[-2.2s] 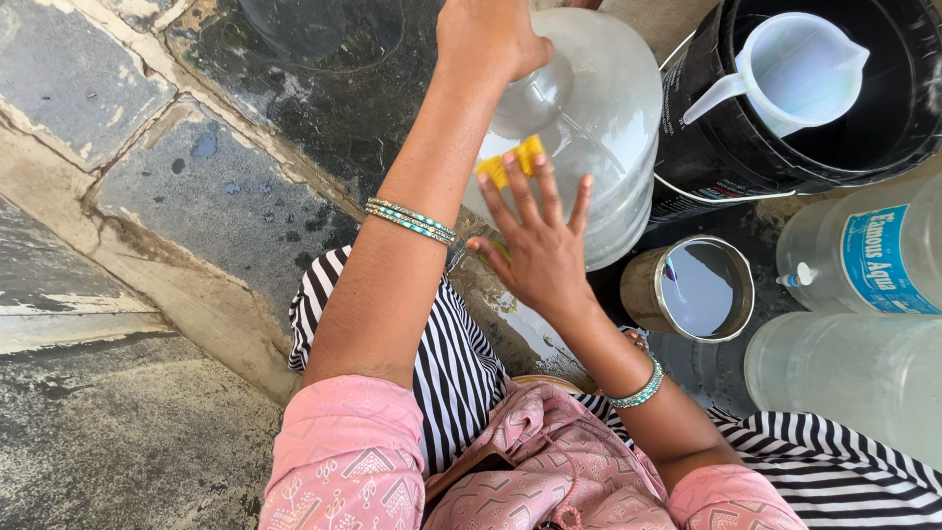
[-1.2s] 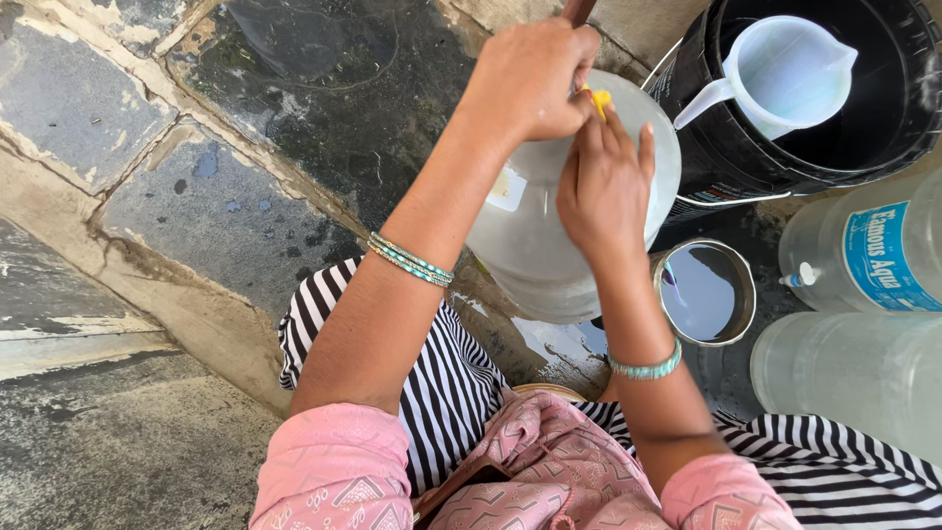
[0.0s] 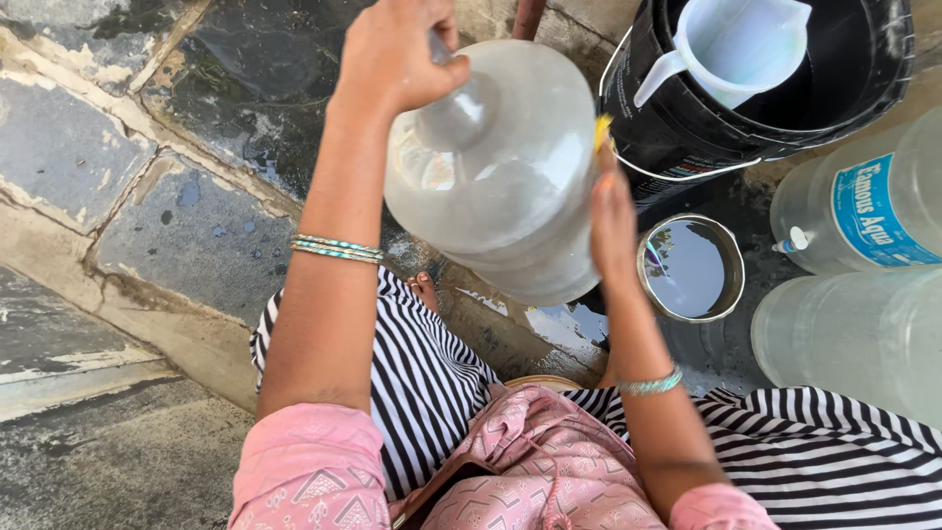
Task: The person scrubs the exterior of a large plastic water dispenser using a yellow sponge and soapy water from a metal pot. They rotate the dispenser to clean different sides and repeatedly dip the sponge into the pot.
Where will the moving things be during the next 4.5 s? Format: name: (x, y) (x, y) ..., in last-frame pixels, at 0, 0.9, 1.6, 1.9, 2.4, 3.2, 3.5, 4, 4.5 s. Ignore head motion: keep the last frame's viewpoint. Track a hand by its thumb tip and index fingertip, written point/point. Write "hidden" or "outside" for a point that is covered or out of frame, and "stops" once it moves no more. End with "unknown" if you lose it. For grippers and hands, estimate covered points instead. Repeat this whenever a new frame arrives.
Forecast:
large clear plastic water jug: (500, 169) (468, 170) (480, 186) (456, 179) (470, 177) (476, 156) (475, 156) (473, 159) (460, 186)
yellow sponge: (602, 134) hidden hidden (657, 213) (672, 223) (612, 204) (586, 196) (560, 249) (703, 249)
right hand: (589, 178)/(604, 131) (604, 229)/(590, 233) (577, 222)/(594, 218) (645, 228)/(659, 218) (667, 230)/(681, 223) (606, 233)/(551, 231) (624, 211)/(572, 198) (566, 221)/(554, 221) (692, 253)/(705, 245)

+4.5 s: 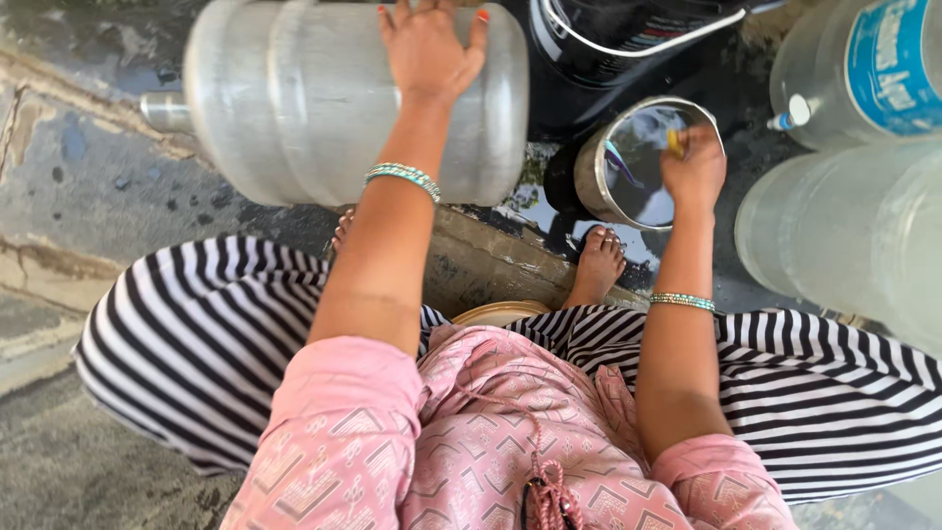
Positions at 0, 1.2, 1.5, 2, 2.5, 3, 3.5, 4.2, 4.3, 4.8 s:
large clear plastic water jug: (350, 103) (374, 124) (393, 112) (403, 100) (393, 94) (405, 118) (405, 113) (401, 100) (398, 101) (391, 102)
yellow sponge: (674, 141) (503, 31) (281, 114) (396, 82) (539, 90) (570, 50) (282, 104) (316, 129) (360, 79) (262, 62)
left hand: (479, 18)/outside (254, 81)/(208, 75) (244, 70)/(215, 65) (237, 57)/(243, 40) (256, 84)/(216, 67) (276, 82)/(224, 62) (256, 79)/(233, 56) (257, 61)/(226, 35) (255, 64)/(224, 38) (241, 62)/(219, 42)
right hand: (661, 148)/(676, 136) (455, 72)/(505, 21) (283, 185)/(270, 118) (366, 148)/(397, 82) (499, 128)/(547, 83) (527, 65)/(576, 49) (291, 162)/(282, 107) (325, 194)/(326, 130) (358, 147)/(371, 96) (257, 114)/(261, 63)

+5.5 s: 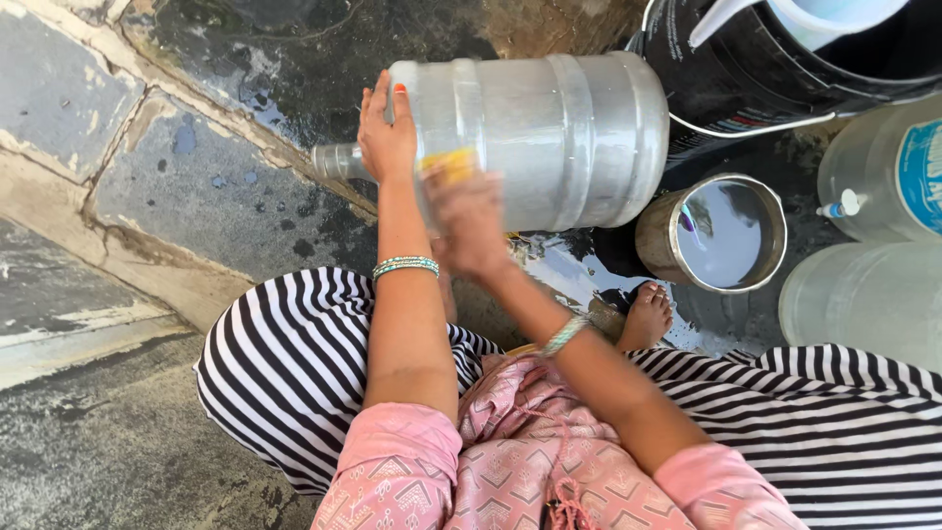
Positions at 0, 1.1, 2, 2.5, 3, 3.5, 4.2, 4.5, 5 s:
large clear plastic water jug: (520, 143) (522, 164) (520, 156) (516, 148) (520, 143) (522, 140) (518, 144) (527, 168) (528, 160)
yellow sponge: (450, 165) (691, 139) (558, 106) (654, 109) (502, 153) (448, 171) (680, 136) (678, 101) (489, 130)
left hand: (399, 91)/(382, 73) (424, 118)/(374, 103) (416, 108)/(376, 98) (413, 96)/(375, 90) (412, 90)/(376, 83) (413, 87)/(381, 81) (415, 112)/(366, 112) (437, 119)/(385, 101) (425, 105)/(395, 89)
right hand: (443, 226)/(452, 167) (684, 141)/(688, 143) (520, 156)/(531, 137) (617, 143)/(654, 109) (496, 214)/(506, 169) (450, 240)/(449, 188) (644, 140)/(670, 135) (643, 106)/(685, 103) (480, 179)/(495, 132)

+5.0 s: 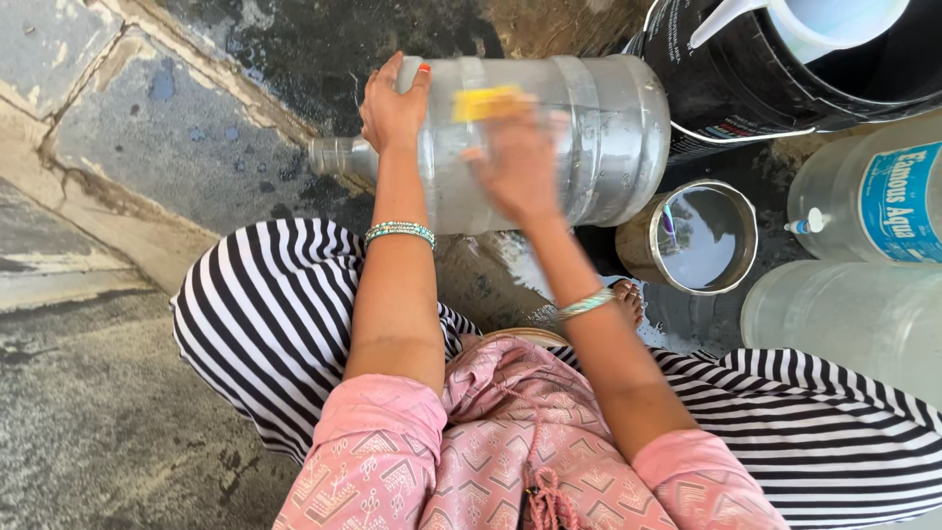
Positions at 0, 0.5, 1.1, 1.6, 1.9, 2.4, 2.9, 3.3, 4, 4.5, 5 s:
large clear plastic water jug: (523, 143) (521, 137) (520, 136) (522, 126) (519, 114) (524, 139) (520, 135) stops
yellow sponge: (489, 105) (467, 126) (571, 147) (646, 132) (675, 121) (665, 84) (505, 93) (731, 203) (690, 225) (719, 233) (730, 194)
left hand: (425, 74)/(395, 54) (425, 64)/(402, 50) (433, 93)/(419, 42) (435, 64)/(399, 32) (409, 53)/(364, 56) (426, 80)/(379, 61) (408, 65)/(381, 55) stops
right hand: (474, 154)/(494, 108) (446, 186)/(470, 136) (524, 194)/(553, 160) (590, 160)/(633, 132) (632, 130)/(678, 116) (616, 105)/(664, 85) (500, 145)/(507, 110) (724, 209)/(741, 197) (691, 229)/(696, 221) (718, 222)/(723, 225) (741, 183)/(746, 184)

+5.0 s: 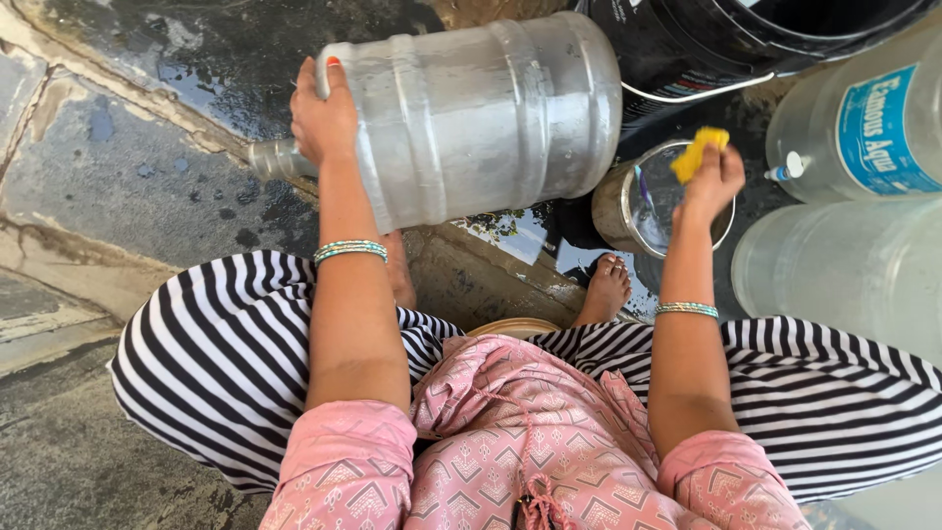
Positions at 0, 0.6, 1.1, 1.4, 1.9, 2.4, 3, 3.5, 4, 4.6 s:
yellow sponge: (698, 153) (421, 103) (427, 131) (501, 125) (617, 75) (571, 58) (557, 80) (373, 133) (545, 115) (577, 121)
left hand: (332, 67)/(306, 60) (331, 64)/(303, 59) (330, 57)/(302, 55) (333, 58)/(306, 55) (314, 90)/(294, 107) (342, 71)/(292, 88) (339, 62)/(293, 78) (335, 58)/(290, 75) (335, 54)/(292, 69) (334, 52)/(292, 64)
right hand: (707, 140)/(713, 140) (414, 152)/(416, 97) (412, 188)/(420, 129) (466, 180)/(481, 129) (583, 84)/(624, 73) (523, 78)/(575, 47) (510, 125)/(557, 82) (375, 204)/(369, 144) (486, 158)/(526, 111) (529, 161)/(559, 117)

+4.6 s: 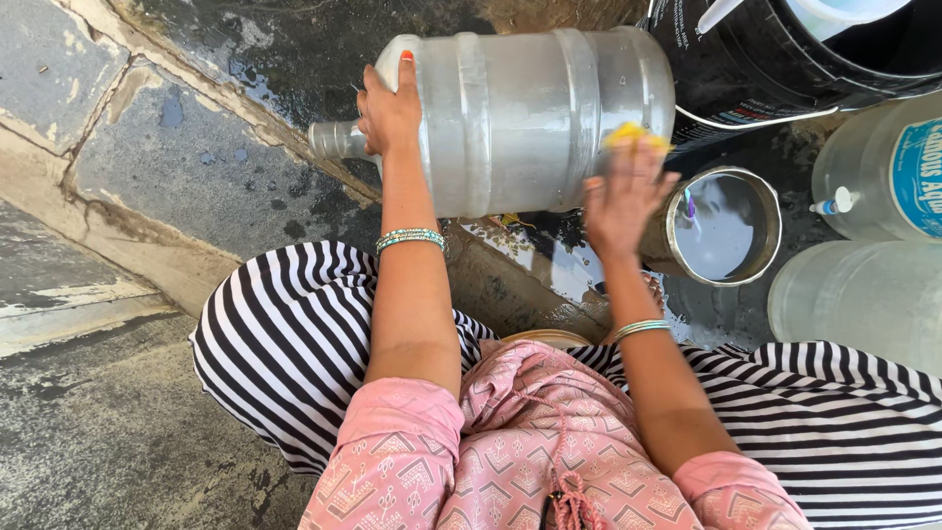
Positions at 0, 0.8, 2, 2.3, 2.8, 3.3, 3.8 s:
yellow sponge: (636, 140) (677, 125) (561, 120) (476, 147) (530, 137) (668, 70) hidden
left hand: (408, 59)/(365, 68) (408, 92)/(363, 82) (408, 70)/(376, 51) (407, 66)/(381, 47) (409, 68)/(386, 63) (364, 82)/(353, 88) (354, 114)/(355, 127)
right hand: (583, 175)/(617, 135) (642, 126)/(666, 135) (508, 181)/(536, 138) (470, 207)/(478, 159) (505, 192)/(526, 145) (627, 116)/(663, 82) (647, 143)/(678, 123)

